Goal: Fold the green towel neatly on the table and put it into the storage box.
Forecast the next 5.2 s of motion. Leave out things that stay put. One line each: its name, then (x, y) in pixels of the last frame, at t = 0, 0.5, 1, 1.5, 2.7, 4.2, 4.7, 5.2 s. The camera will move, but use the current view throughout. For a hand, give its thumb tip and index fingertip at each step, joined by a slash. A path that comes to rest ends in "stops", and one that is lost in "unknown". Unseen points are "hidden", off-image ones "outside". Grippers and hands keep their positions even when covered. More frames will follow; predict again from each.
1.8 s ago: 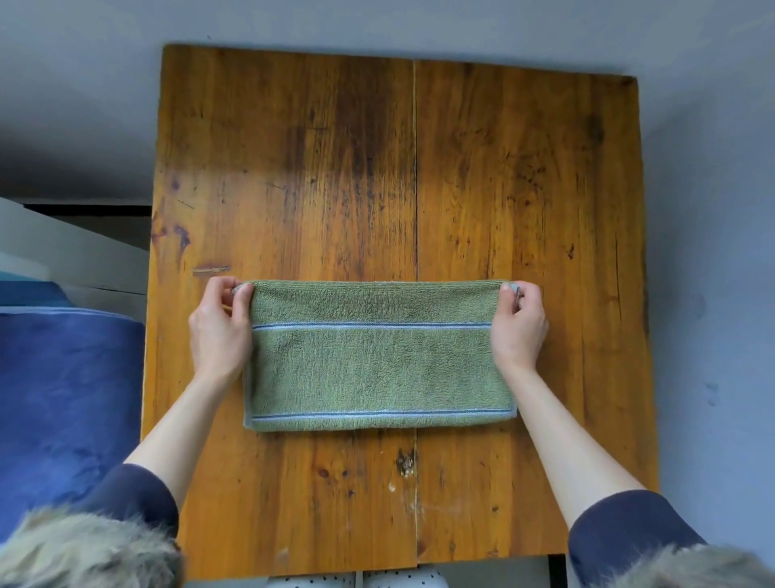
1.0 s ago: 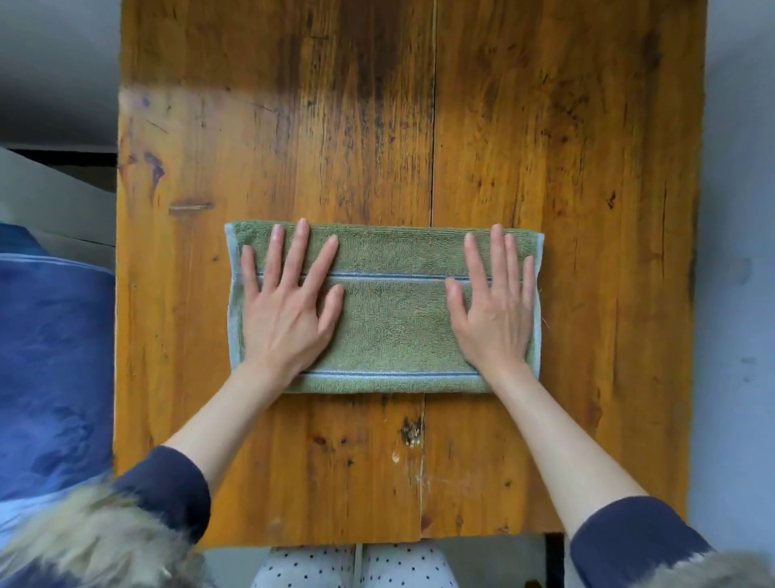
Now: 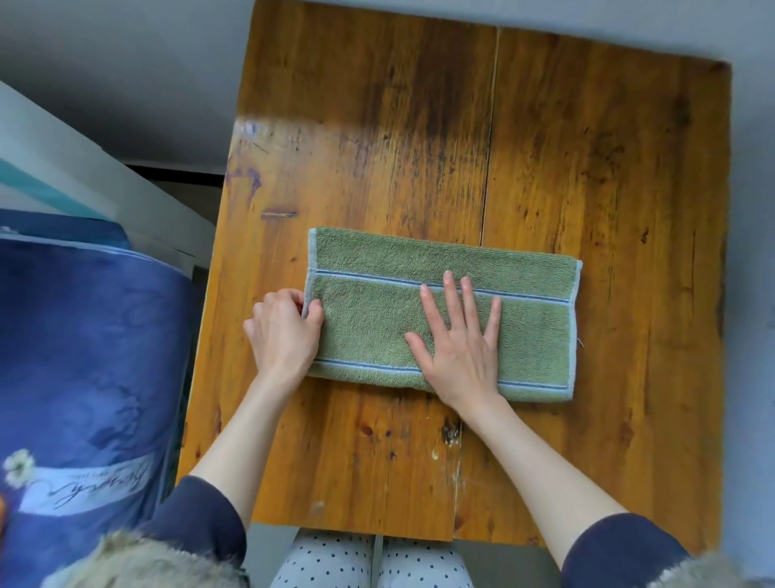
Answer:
green striped towel: (438, 315) (407, 289) (443, 289) (491, 306) (501, 303) (482, 301) (471, 336) (407, 422)
left hand: (311, 295)/(305, 306) (295, 253)/(302, 244) (363, 241)/(375, 229) (512, 304)/(512, 288) (480, 321)/(460, 273) (434, 285)/(414, 263) (417, 330)/(408, 303) (341, 420)/(327, 389)
right hand: (409, 331)/(428, 285) (377, 301)/(409, 239) (449, 355)/(459, 310) (542, 355)/(527, 340) (544, 294)/(540, 295) (526, 300)/(525, 310) (508, 325)/(512, 323) (453, 381)/(441, 346)

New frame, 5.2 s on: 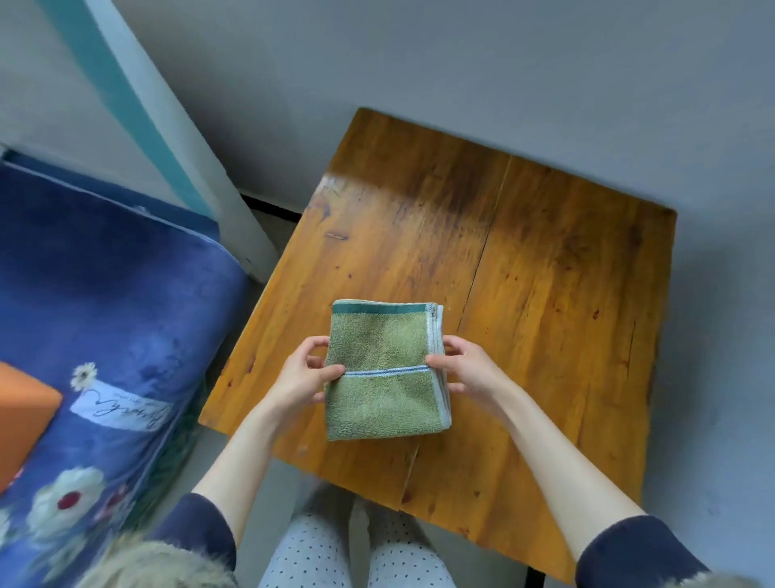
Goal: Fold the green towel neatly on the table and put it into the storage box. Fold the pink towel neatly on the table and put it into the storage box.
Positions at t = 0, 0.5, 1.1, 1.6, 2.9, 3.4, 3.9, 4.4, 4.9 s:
green striped towel: (386, 370) outside outside outside outside outside outside outside hidden
left hand: (343, 368)/(339, 344) outside outside outside outside outside outside outside outside
right hand: (424, 361)/(423, 341) (100, 385)/(89, 368) outside outside outside outside outside outside outside

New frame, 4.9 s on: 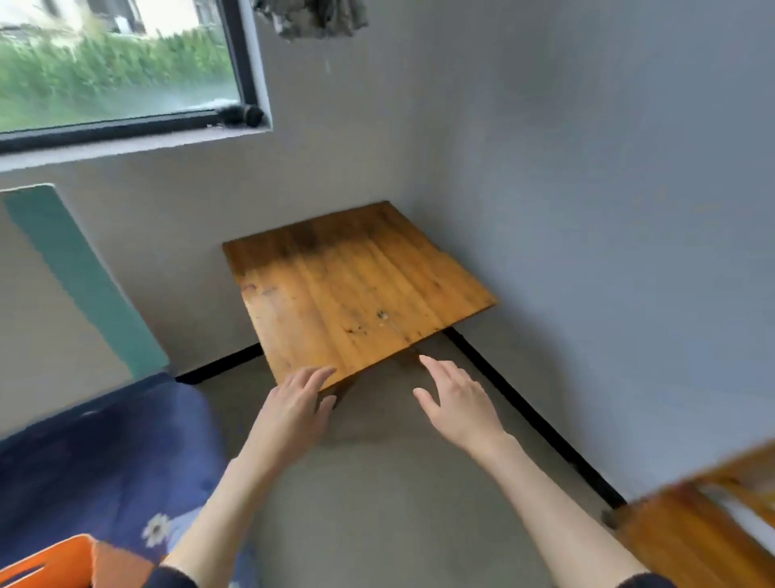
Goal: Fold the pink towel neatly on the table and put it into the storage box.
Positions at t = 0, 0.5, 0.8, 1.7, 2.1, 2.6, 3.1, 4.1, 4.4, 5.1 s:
left hand: (334, 394)/(333, 365) (770, 558)/outside outside outside outside outside outside unknown
right hand: (416, 383)/(421, 348) outside outside unknown

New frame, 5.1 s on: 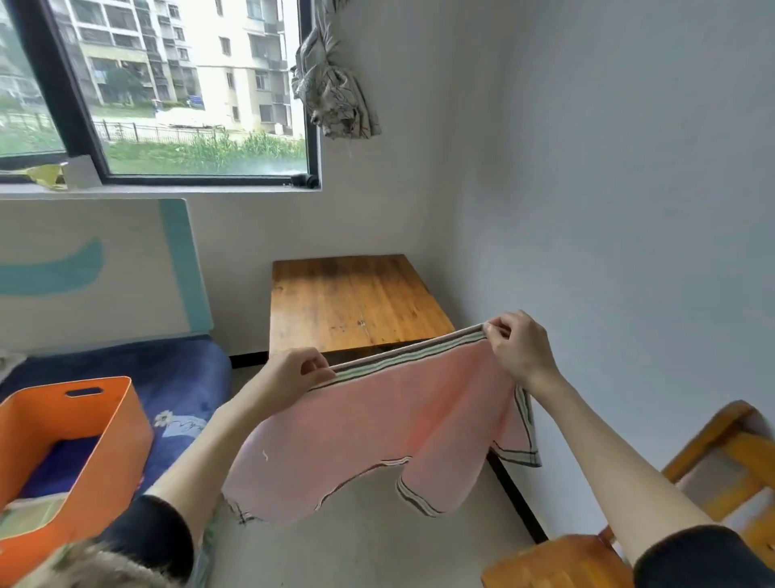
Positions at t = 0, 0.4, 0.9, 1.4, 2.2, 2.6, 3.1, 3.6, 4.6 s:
pink towel with striped border: (387, 418) (370, 354) (365, 303) (355, 298) (355, 294) (353, 296) (350, 296) (348, 294) (351, 299)
left hand: (334, 374)/(327, 379) (314, 309)/(305, 311) (314, 282)/(310, 284) (312, 269)/(312, 272) (308, 274)/(308, 273) (295, 290)/(293, 292) (307, 290)/(305, 282) (289, 280)/(287, 278) (306, 286)/(300, 283)
right hand: (487, 324)/(484, 335) (431, 282)/(438, 291) (423, 265)/(422, 267) (403, 256)/(404, 261) (384, 268)/(384, 268) (327, 293)/(331, 286) (324, 301)/(329, 294) (324, 300)/(329, 293) (332, 296)/(338, 292)

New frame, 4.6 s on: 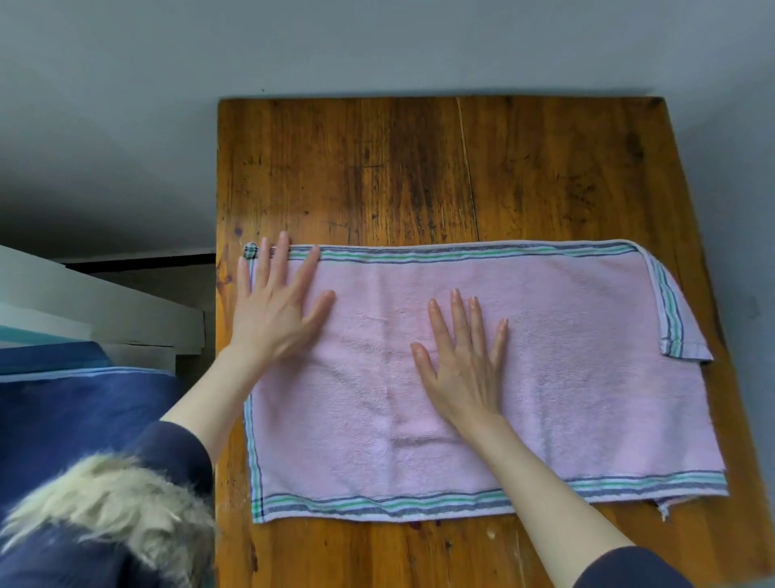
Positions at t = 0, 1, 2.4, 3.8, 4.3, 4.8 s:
pink towel with striped border: (482, 378) (496, 378) (526, 372) (514, 377) (499, 370) (498, 388)
left hand: (331, 292)/(313, 246) (577, 407)/(582, 348) (594, 394)/(590, 336) (729, 383)/(670, 348) (665, 373)/(671, 384) (575, 407)/(581, 419)
right hand: (417, 344)/(435, 304) (728, 318)/(717, 324) outside (751, 288)/(740, 296) (727, 248)/(717, 258) (666, 215)/(649, 230)

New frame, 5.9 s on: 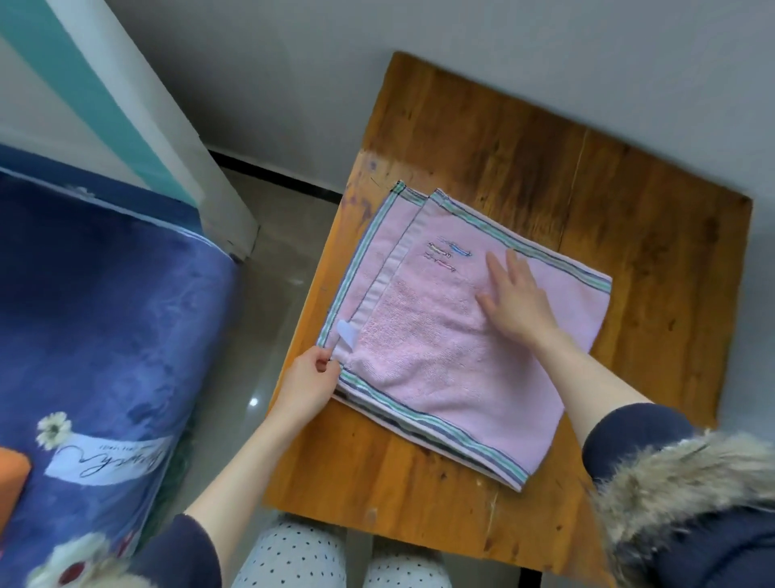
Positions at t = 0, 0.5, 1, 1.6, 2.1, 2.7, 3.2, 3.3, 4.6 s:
pink towel with striped border: (466, 339) (469, 431) (486, 438) (489, 427) (476, 421) (514, 441) outside outside (729, 285)
left hand: (337, 355)/(341, 361) (400, 304)/(398, 307) (426, 312)/(418, 319) (398, 288)/(401, 291) (388, 293)/(382, 294) (417, 288)/(410, 291) outside unknown
right hand: (480, 291)/(491, 252) (565, 419)/(561, 424) (570, 355)/(566, 376) (602, 321)/(599, 319) (564, 302)/(563, 305) (666, 338)/(664, 340) outside outside outside

